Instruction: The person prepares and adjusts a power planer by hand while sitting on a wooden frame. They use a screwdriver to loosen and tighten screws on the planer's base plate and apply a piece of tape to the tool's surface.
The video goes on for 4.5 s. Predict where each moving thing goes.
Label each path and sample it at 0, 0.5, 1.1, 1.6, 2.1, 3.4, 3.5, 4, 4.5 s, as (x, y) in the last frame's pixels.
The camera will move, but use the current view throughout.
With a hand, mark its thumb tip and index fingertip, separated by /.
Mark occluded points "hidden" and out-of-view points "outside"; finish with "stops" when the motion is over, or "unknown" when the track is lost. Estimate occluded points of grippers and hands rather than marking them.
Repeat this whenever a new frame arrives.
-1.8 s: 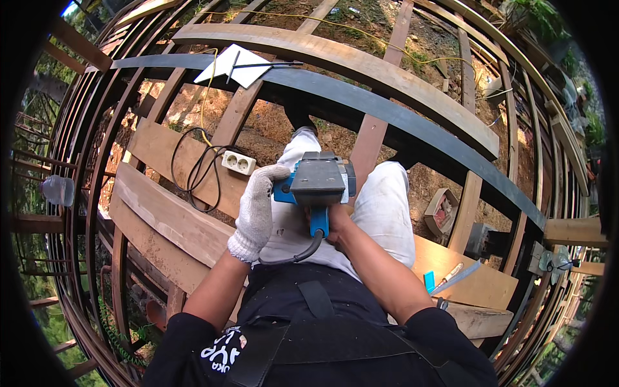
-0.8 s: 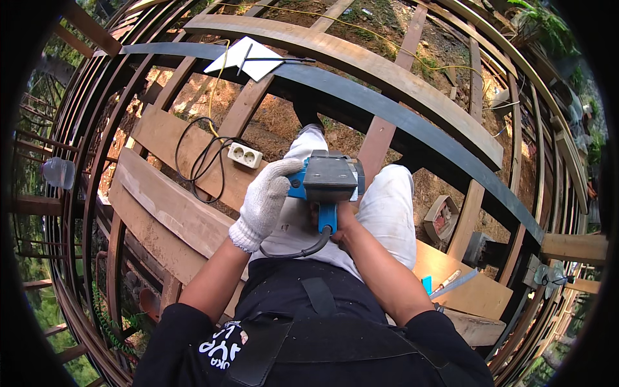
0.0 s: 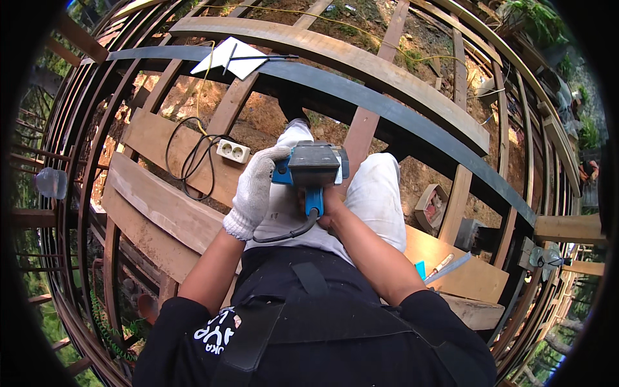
blue electric planer with metal base plate: (312, 168) (313, 168) (311, 167) (312, 166) (310, 166) (309, 168) (308, 169) (309, 169) (313, 182)
left hand: (272, 161)/(285, 151) (285, 173)/(287, 157) (285, 178)/(284, 157) (287, 177)/(283, 160) (282, 175)/(280, 162) (283, 177)/(280, 162) (282, 176)/(279, 161) (284, 177)/(281, 162) (298, 220)/(283, 188)
right hand: (320, 165)/(300, 182) (318, 167)/(299, 184) (319, 169)/(298, 184) (316, 170)/(298, 182) (315, 171)/(298, 181) (310, 175)/(297, 181) (310, 175)/(297, 181) (311, 175)/(298, 185) (311, 184)/(300, 181)

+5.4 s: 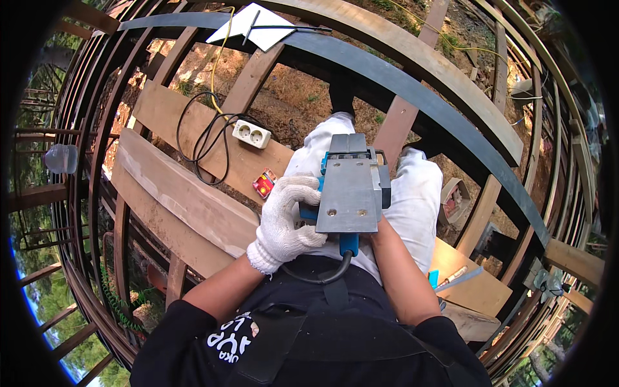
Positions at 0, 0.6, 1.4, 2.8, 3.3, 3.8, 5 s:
blue electric planer with metal base plate: (348, 190) (359, 191) (347, 176) (345, 181) (336, 183) (334, 184) (363, 184)
left hand: (328, 234)/(315, 197) (332, 241)/(319, 199) (316, 177)/(313, 163) (329, 205)/(334, 188) (320, 215)/(333, 170) (315, 221)/(324, 178) (358, 222)/(372, 176)
right hand: (347, 177)/(339, 172) (360, 178)/(351, 175) (349, 181)/(336, 183) (336, 186)/(333, 175) (333, 185)/(333, 173) (330, 189)/(329, 174) (344, 182)/(327, 181)

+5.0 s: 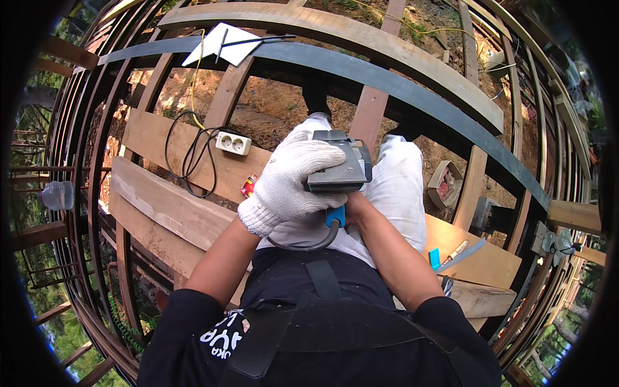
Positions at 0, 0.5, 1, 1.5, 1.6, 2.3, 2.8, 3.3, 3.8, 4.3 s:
left hand: (337, 202)/(340, 154) (341, 198)/(308, 124) (343, 196)/(305, 125) (339, 195)/(299, 126) (339, 196)/(300, 128) (342, 191)/(306, 124) (342, 193)/(304, 125) unknown
right hand: (325, 174)/(310, 176) (327, 175)/(312, 175) (333, 170)/(316, 169) (329, 174)/(315, 170) (327, 174)/(313, 171) (333, 169)/(316, 167) (335, 165)/(313, 170) (331, 170)/(312, 172) (324, 174)/(313, 170) (328, 171)/(310, 171)

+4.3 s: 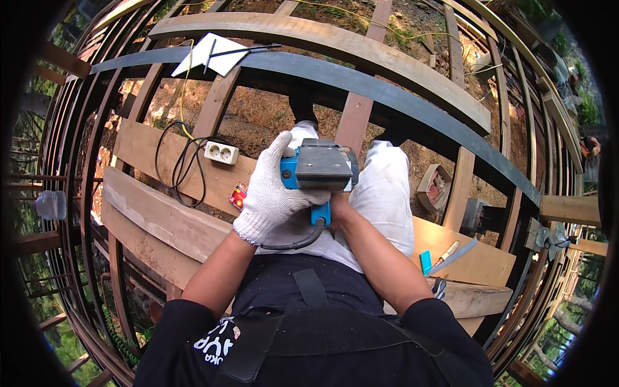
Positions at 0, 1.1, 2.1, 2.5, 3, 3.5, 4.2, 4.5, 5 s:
blue electric planer with metal base plate: (320, 169) (314, 176) (351, 210) (361, 207) (358, 207) (353, 210) (359, 206) (348, 201) (355, 206)
left hand: (318, 199)/(282, 136) (311, 219)/(282, 153) (334, 253)/(339, 187) (346, 253)/(355, 182) (343, 255)/(349, 182) (339, 242)/(327, 179) (347, 238)/(334, 177) (322, 225)/(318, 177) (337, 253)/(335, 205)
right hand: (314, 177)/(297, 178) (313, 179)/(299, 178) (360, 263)/(352, 253) (385, 275)/(402, 236) (377, 256)/(387, 237) (388, 265)/(398, 246) (398, 268)/(405, 248) (372, 255)/(382, 228) (368, 260)/(379, 232)

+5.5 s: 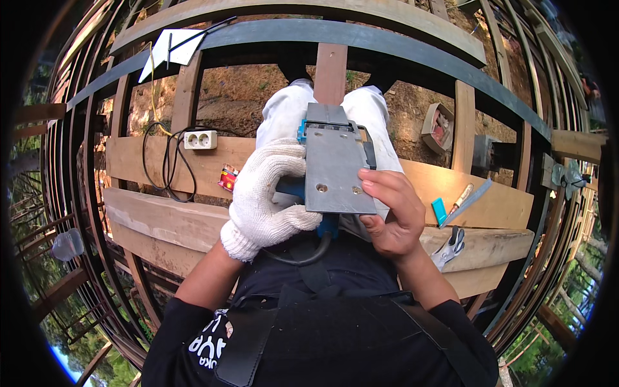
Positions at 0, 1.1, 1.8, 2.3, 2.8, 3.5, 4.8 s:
left hand: (318, 219)/(302, 168) (312, 213)/(312, 151) (288, 139)/(300, 129) (291, 149)/(302, 131) (291, 147)/(302, 135) (296, 151)/(304, 135) (309, 211)/(307, 138)
right hand: (354, 218)/(364, 184) (338, 217)/(357, 172) (349, 212)/(354, 141) (349, 210)/(353, 146) (347, 209)/(357, 145) (349, 207)/(354, 144) (353, 239)/(353, 173)

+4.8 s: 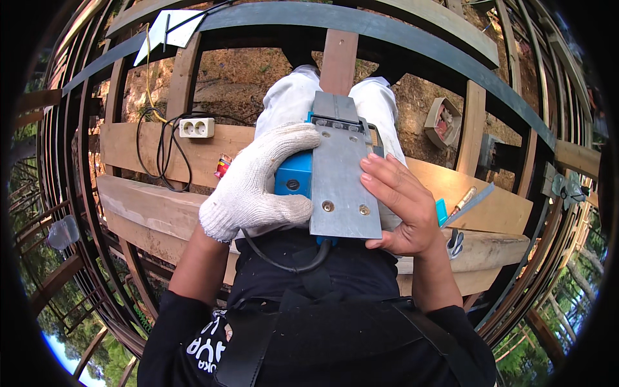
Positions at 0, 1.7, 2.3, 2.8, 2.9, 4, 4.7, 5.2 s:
blue electric planer with metal base plate: (337, 169) (325, 150) (334, 151) (340, 153) (342, 152) (343, 158) stops
left hand: (314, 221)/(313, 137) (316, 185)/(306, 117) (319, 193)/(315, 123) (321, 191)/(318, 119) (327, 194)/(321, 120) (335, 190)/(310, 109) (331, 192)/(317, 124) (330, 191)/(319, 120)
right hand: (357, 249)/(362, 179) (335, 188)/(357, 123) (339, 188)/(366, 121) (344, 193)/(373, 122) (343, 193)/(374, 121) (345, 205)/(366, 141) stops

